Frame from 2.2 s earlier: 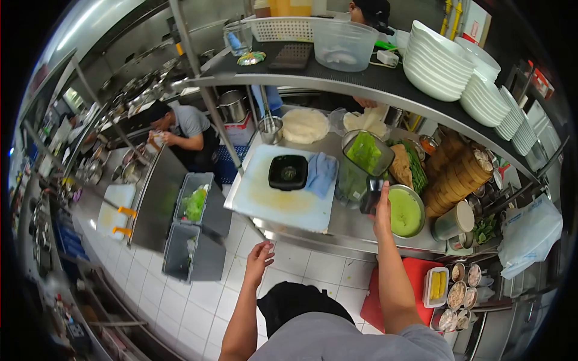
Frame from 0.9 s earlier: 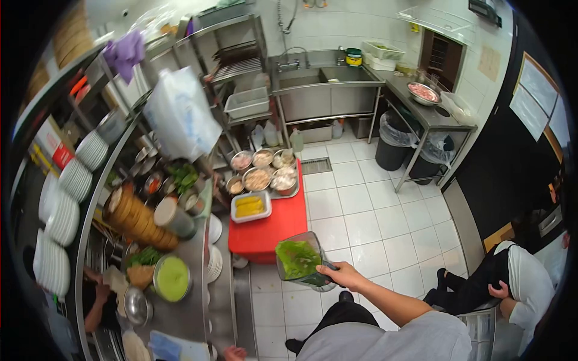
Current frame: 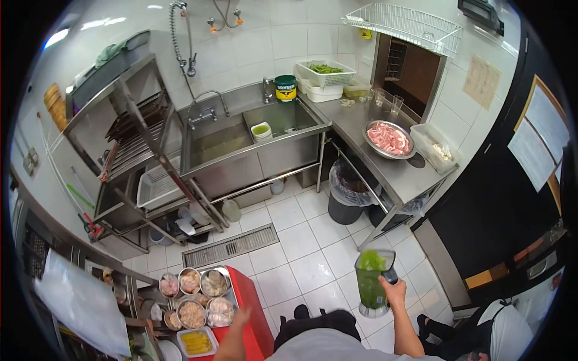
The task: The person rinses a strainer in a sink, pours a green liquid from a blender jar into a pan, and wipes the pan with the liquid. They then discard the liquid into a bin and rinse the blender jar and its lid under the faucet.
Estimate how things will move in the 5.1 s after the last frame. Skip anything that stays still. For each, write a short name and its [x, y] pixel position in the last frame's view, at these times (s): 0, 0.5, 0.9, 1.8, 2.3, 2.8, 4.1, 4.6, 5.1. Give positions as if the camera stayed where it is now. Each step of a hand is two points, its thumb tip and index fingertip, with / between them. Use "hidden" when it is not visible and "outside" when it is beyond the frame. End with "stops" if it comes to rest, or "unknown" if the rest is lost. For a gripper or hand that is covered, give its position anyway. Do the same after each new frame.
clear blender jar with black handle: [375, 282] [343, 126] [296, 78] [279, 109] [280, 109] [285, 106] [273, 111] [279, 115] [279, 111]
left hand: [251, 307]/[247, 309] [278, 150]/[280, 152] [254, 101]/[255, 105] [274, 99]/[275, 96] [271, 102]/[272, 103] [270, 101]/[272, 101] [270, 94]/[272, 95] stops
right hand: [380, 280]/[387, 284] [356, 134]/[359, 139] [301, 85]/[304, 87] [280, 109]/[287, 111] [283, 109]/[289, 111] [287, 106]/[292, 110] [273, 108]/[277, 109] stops

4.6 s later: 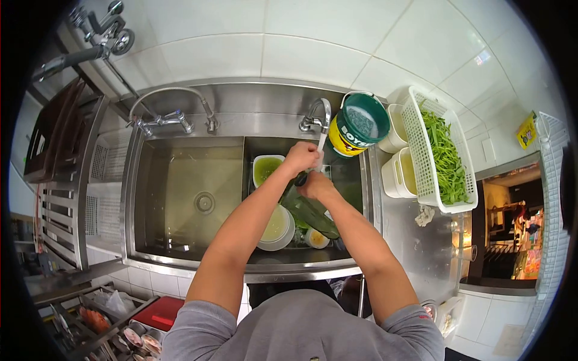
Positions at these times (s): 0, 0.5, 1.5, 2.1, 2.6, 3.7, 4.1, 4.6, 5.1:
clear blender jar with black handle: [312, 212] [315, 207] [333, 180] [344, 184] [324, 202] [317, 197] [318, 215] [320, 199] [315, 185]
left hand: [318, 154]/[320, 156] [317, 156]/[320, 157] [304, 163]/[302, 153] [307, 172]/[308, 169] [293, 172]/[286, 172] [317, 157]/[320, 158] [315, 158]/[318, 162] [324, 166]/[319, 167] [303, 172]/[294, 160]
right hand: [300, 189]/[311, 184] [307, 185]/[320, 185] [321, 189]/[325, 198] [347, 201]/[343, 202] [324, 189]/[331, 190] [312, 188]/[322, 187] [309, 190]/[322, 192] [319, 185]/[330, 189] [333, 207]/[337, 189]

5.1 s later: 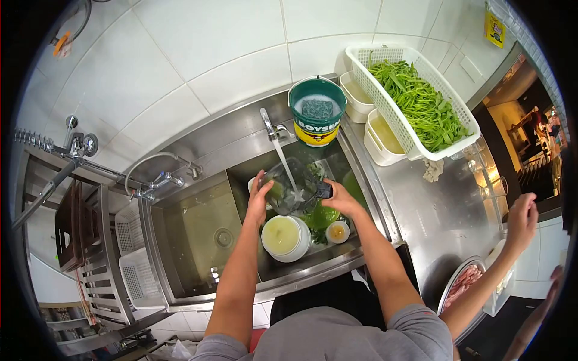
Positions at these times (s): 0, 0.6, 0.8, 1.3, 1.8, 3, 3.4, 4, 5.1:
clear blender jar with black handle: [294, 189] [282, 192] [277, 183] [280, 195] [286, 203] outside outside outside hidden
left hand: [273, 183]/[266, 173] [261, 184]/[252, 180] [257, 182]/[244, 178] [270, 160]/[279, 161] [292, 168]/[294, 173] [288, 142]/[286, 135] outside/[322, 356] outside unknown
right hand: [322, 202]/[322, 183] [303, 172]/[303, 167] [296, 161]/[292, 162] [282, 198]/[301, 180] [279, 173]/[298, 154] [306, 352]/[343, 336] outside outside unknown

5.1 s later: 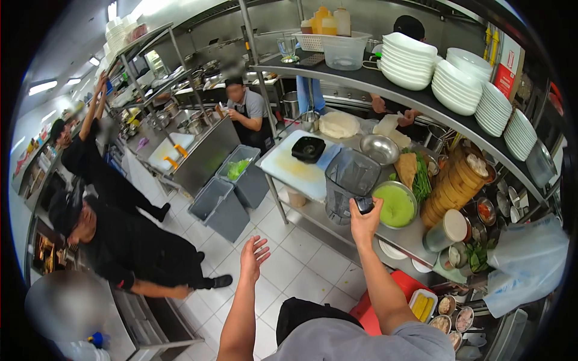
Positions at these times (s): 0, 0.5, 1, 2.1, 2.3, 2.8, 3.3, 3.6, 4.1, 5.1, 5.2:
clear blender jar with black handle: [350, 185] [336, 149] [331, 156] [340, 163] [342, 160] [341, 158] [343, 158] [344, 158] [347, 159] [352, 156] [353, 155]
black square blender lid: [308, 149] [308, 149] [309, 150] [264, 223] [270, 216] [280, 216] [285, 221] [288, 229] [290, 239] [286, 236] [286, 233]
left hand: [253, 238]/[260, 238] [291, 153]/[294, 164] [298, 151]/[297, 158] [249, 231]/[253, 232] [254, 224]/[258, 226] [263, 221]/[267, 223] [268, 226]/[271, 229] [271, 234]/[274, 236] [273, 247]/[275, 248] [267, 245]/[269, 241] [267, 241]/[269, 238]
right hand: [354, 201]/[370, 199] [350, 176]/[365, 177] [357, 171]/[375, 171] [354, 172]/[370, 171] [355, 173]/[371, 170] [356, 174]/[371, 171] [356, 174]/[371, 171] [356, 174]/[370, 171] [355, 174]/[370, 169] [355, 180]/[368, 178] [355, 179]/[368, 178]

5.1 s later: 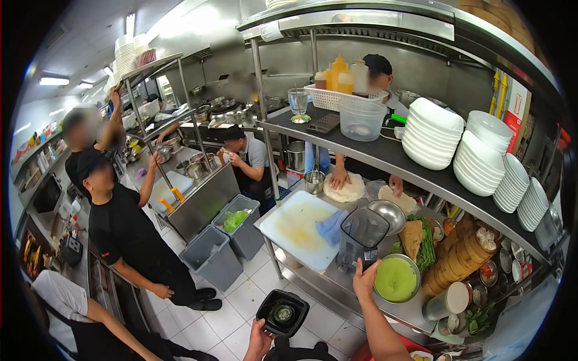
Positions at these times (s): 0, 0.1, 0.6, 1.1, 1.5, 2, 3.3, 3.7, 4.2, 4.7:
clear blender jar with black handle: [360, 239] [361, 238] [360, 239] [361, 237] [347, 244] stops
black square blender lid: [283, 313] [283, 311] [280, 316] [286, 315] [264, 318] [261, 324] [222, 259] [221, 258] [217, 261] [213, 266]
white paper order ticket: [270, 32] [270, 32] [270, 32] [270, 32] [270, 32] hidden [276, 45] [285, 77] [296, 103] [287, 113]
left hand: [263, 321]/[264, 315] [263, 318]/[265, 312] [262, 326]/[263, 322] [266, 321]/[266, 319] [247, 324]/[249, 322] [242, 322]/[244, 318] [203, 264]/[207, 262] [204, 260]/[208, 258] [201, 264]/[205, 262] [201, 267]/[203, 268]
right hand: [360, 261]/[373, 259] [360, 261]/[373, 259] [360, 262]/[374, 259] [363, 265]/[377, 260] [345, 311]/[357, 302] outside [283, 51]/[288, 51] [289, 67]/[293, 66] [300, 104]/[308, 103] [297, 107]/[311, 101]

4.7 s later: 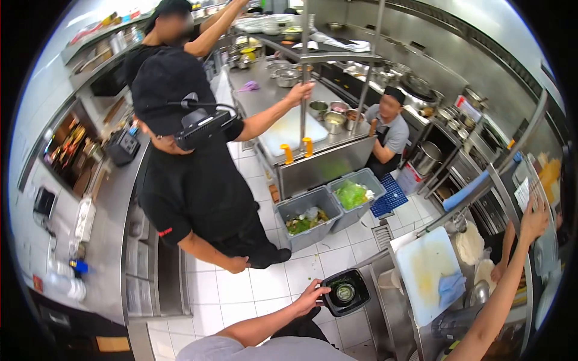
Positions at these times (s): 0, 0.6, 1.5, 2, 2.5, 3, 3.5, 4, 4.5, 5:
black square blender lid: [344, 292] [312, 340] outside outside hidden hidden hidden hidden hidden hidden
white paper order ticket: [523, 194] [526, 214] hidden hidden hidden hidden hidden hidden hidden hidden
left hand: [329, 289]/[326, 284] [294, 338]/[294, 329] outside outside unknown
right hand: [532, 197]/[539, 200] [375, 333]/[374, 334] outside outside unknown

